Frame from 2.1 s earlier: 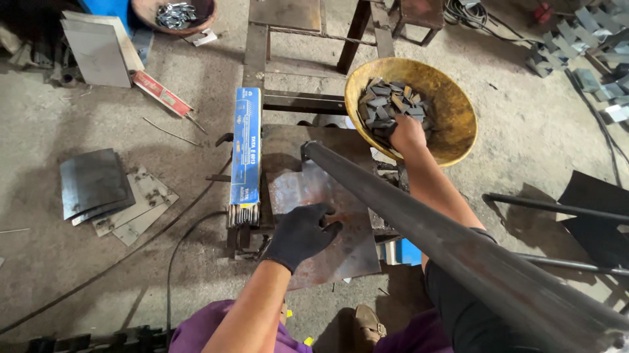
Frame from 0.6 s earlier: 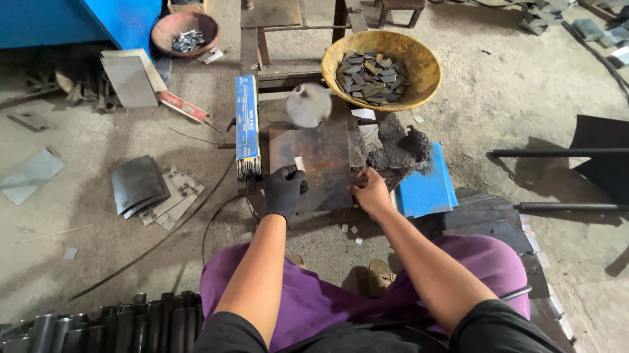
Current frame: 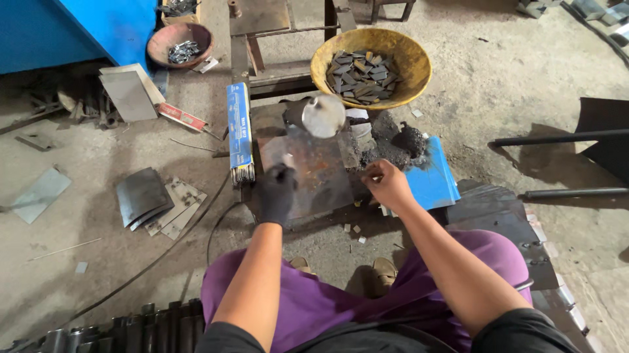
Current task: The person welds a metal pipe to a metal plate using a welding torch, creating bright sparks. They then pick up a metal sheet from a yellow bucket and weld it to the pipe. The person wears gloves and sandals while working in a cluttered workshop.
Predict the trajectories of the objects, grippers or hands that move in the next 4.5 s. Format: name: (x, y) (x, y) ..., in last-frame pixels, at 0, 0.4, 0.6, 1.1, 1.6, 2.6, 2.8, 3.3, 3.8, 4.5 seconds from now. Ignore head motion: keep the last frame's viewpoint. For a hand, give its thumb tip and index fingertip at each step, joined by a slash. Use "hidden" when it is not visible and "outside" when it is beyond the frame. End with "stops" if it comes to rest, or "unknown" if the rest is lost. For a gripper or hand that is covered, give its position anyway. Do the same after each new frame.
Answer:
small flat metal tab: (289, 161) (424, 167) (418, 162) (402, 148) (320, 169) (269, 182) (268, 162) (266, 129) stops
welding electrode holder with cable: hidden hidden hidden hidden hidden (528, 249) (563, 159) (387, 159) (380, 171) (389, 182)
left hand: (290, 169)/(290, 169) (381, 159)/(384, 135) (404, 132)/(413, 104) (376, 159)/(384, 134) (393, 156)/(395, 134) (277, 188)/(276, 190) (272, 169)/(268, 172) (274, 137)/(268, 138) (281, 135)/(275, 135) (278, 139)/(273, 138)
right hand: (364, 180)/(367, 170) (321, 190)/(318, 179) (318, 189)/(317, 173) (315, 193)/(315, 169) (329, 195)/(334, 169) (551, 238)/(551, 229) (567, 177)/(561, 162) (374, 175)/(394, 144) (366, 176)/(386, 149) (384, 153)/(381, 156)

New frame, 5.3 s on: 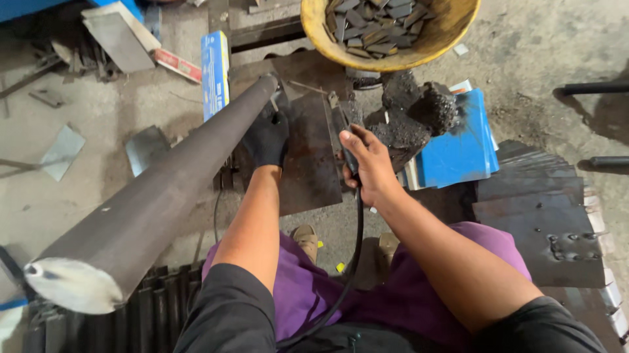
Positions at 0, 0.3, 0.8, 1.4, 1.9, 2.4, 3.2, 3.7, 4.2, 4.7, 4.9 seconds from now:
capped steel pipe: (175, 186) (175, 186) (175, 186) (175, 186) (175, 186) (175, 186) (175, 186) (175, 186) (175, 186) (239, 197) (188, 195)
rusty steel plate: (307, 155) (307, 155) (307, 155) (307, 155) (307, 155) (307, 155) (307, 155) (307, 155) (307, 155) (258, 221) (265, 202)
small flat metal tab: (275, 103) (274, 103) (274, 103) (277, 103) hidden hidden (281, 101) (282, 99) (269, 122) (241, 173) (254, 151)
welding electrode holder with cable: (344, 132) (346, 133) (341, 137) (333, 146) (329, 145) (330, 146) (343, 137) (352, 130) (387, 129) (401, 120) (373, 127)
left hand: (280, 112)/(265, 109) (280, 111)/(269, 111) (279, 111)/(271, 114) (281, 110)/(271, 106) (282, 111)/(278, 114) (283, 112)/(278, 112) (282, 115)/(278, 113) (284, 114)/(277, 115) (285, 125)/(268, 112) (282, 167)/(246, 126) (249, 160)/(243, 129)
right hand: (346, 135)/(349, 126) (350, 133)/(351, 126) (346, 139)/(347, 130) (336, 148)/(336, 142) (332, 148)/(335, 141) (337, 147)/(336, 142) (349, 141)/(349, 134) (361, 137)/(359, 127) (391, 125)/(389, 119) (400, 123)/(403, 106) (364, 149)/(382, 122)

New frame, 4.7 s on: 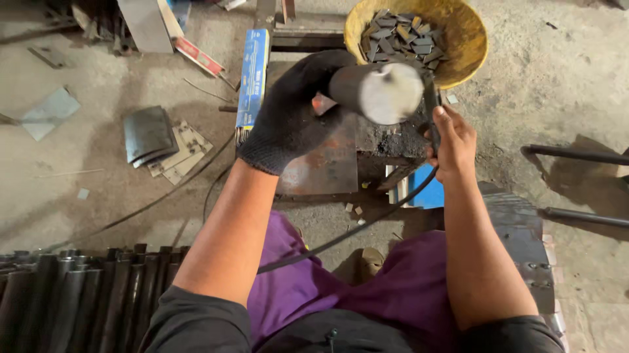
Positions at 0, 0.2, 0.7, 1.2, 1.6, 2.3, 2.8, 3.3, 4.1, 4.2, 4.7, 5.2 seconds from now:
capped steel pipe: (362, 89) (293, 95) (299, 77) (292, 75) (294, 76) (289, 73) (282, 73) (287, 74) (288, 75) (287, 75) (282, 75) (282, 73)
rusty steel plate: (319, 152) (326, 139) (344, 128) (347, 125) (351, 125) (352, 125) (352, 124) (356, 124) stops
small flat metal tab: (320, 103) (329, 92) (346, 85) hidden hidden (353, 79) (352, 79) (354, 79) (357, 80) stops
welding electrode holder with cable: (432, 113) (409, 113) (373, 116) (365, 118) (363, 119) (373, 112) (368, 119) stops
left hand: (353, 108)/(347, 57) (320, 101)/(328, 69) (322, 87)/(308, 63) (319, 91)/(317, 65) (324, 89)/(315, 59) (322, 86)/(309, 59) (317, 88)/(303, 57) (321, 90)/(309, 62) (321, 84)/(308, 57) (322, 85)/(308, 55) (319, 87)/(306, 60) (319, 85)/(303, 58)
right hand: (434, 113)/(435, 104) (400, 129)/(415, 113) (354, 144)/(381, 115) (349, 144)/(368, 115) (347, 146)/(369, 117) (358, 132)/(376, 115) (358, 134)/(374, 123) (360, 134)/(370, 124) (356, 137)/(371, 126) (355, 137)/(370, 126) (349, 142)/(368, 123) (346, 143)/(371, 120)

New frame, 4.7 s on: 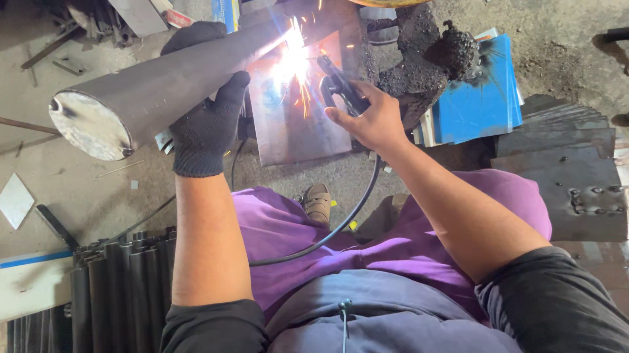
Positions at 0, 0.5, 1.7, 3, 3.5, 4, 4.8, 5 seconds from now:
right hand: (327, 114)/(351, 84) (323, 116)/(352, 80) (329, 112)/(345, 82) (325, 115)/(350, 85) (326, 116)/(339, 88) (326, 113)/(344, 87) (321, 121)/(335, 89) (321, 121)/(341, 88)

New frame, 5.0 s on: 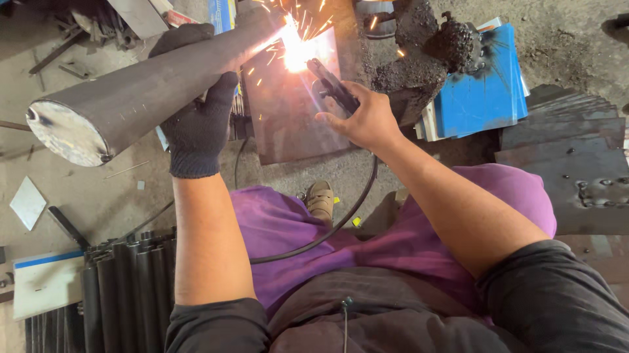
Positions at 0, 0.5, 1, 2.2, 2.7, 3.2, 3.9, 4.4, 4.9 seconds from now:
capped steel pipe: (159, 83) (161, 84) (160, 83) (155, 83) (166, 85) (167, 85) (170, 85) (171, 88) (282, 56)
rusty steel plate: (296, 100) (293, 104) (299, 102) (293, 101) (313, 98) (323, 97) (318, 100) (257, 141) (420, 192)
small flat metal tab: (290, 47) (290, 46) hidden (287, 49) (292, 47) hidden hidden (282, 57) (328, 63)
welding electrode holder with cable: (334, 86) (333, 87) (332, 88) (341, 65) (335, 74) (331, 72) (335, 72) (366, 74) outside
left hand: (237, 74)/(205, 49) (239, 71)/(204, 45) (239, 72)/(207, 49) (234, 68)/(199, 40) (240, 73)/(210, 48) (243, 73)/(224, 54) (249, 71)/(221, 48) (245, 74)/(208, 46) (341, 59)/(326, 22)
right hand: (321, 117)/(341, 83) (321, 119)/(342, 85) (318, 122)/(337, 84) (339, 78)/(346, 69) (345, 62)/(339, 83) (340, 67)/(333, 79) (343, 65)/(336, 79) (381, 60)/(364, 77) outside/(623, 224)

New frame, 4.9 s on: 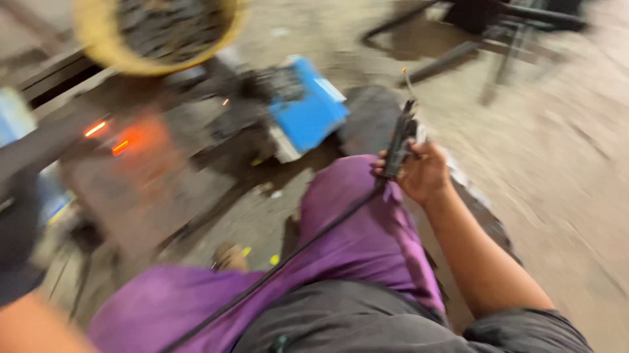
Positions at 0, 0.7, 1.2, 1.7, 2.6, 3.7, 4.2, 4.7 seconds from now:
capped steel pipe: (34, 152) (197, 61) (445, 43) stops
rusty steel plate: (133, 181) (295, 158) (413, 5) stops
small flat metal tab: (110, 140) (236, 131) hidden hidden hidden hidden hidden hidden
welding electrode holder with cable: (400, 140) (447, 204) (459, 195) (412, 166) stops
rusty steel plate: (386, 144) (386, 144) (386, 144) (386, 144) (394, 155) (203, 119) (196, 105) (158, 108)
left hand: (121, 131)/(85, 109) (308, 17)/outside (337, 147)/(338, 123) (230, 206)/(225, 201) (219, 259)/(211, 249) (145, 185)/(147, 187) (166, 161)/(165, 163) (133, 164)/(132, 169)
right hand: (415, 147)/(395, 143) (430, 213)/(429, 229) (438, 204)/(439, 215) (442, 177)/(443, 182) (455, 115)/(442, 134) (268, 99)/(261, 82) (350, 111)/(345, 105) (341, 119)/(337, 111)

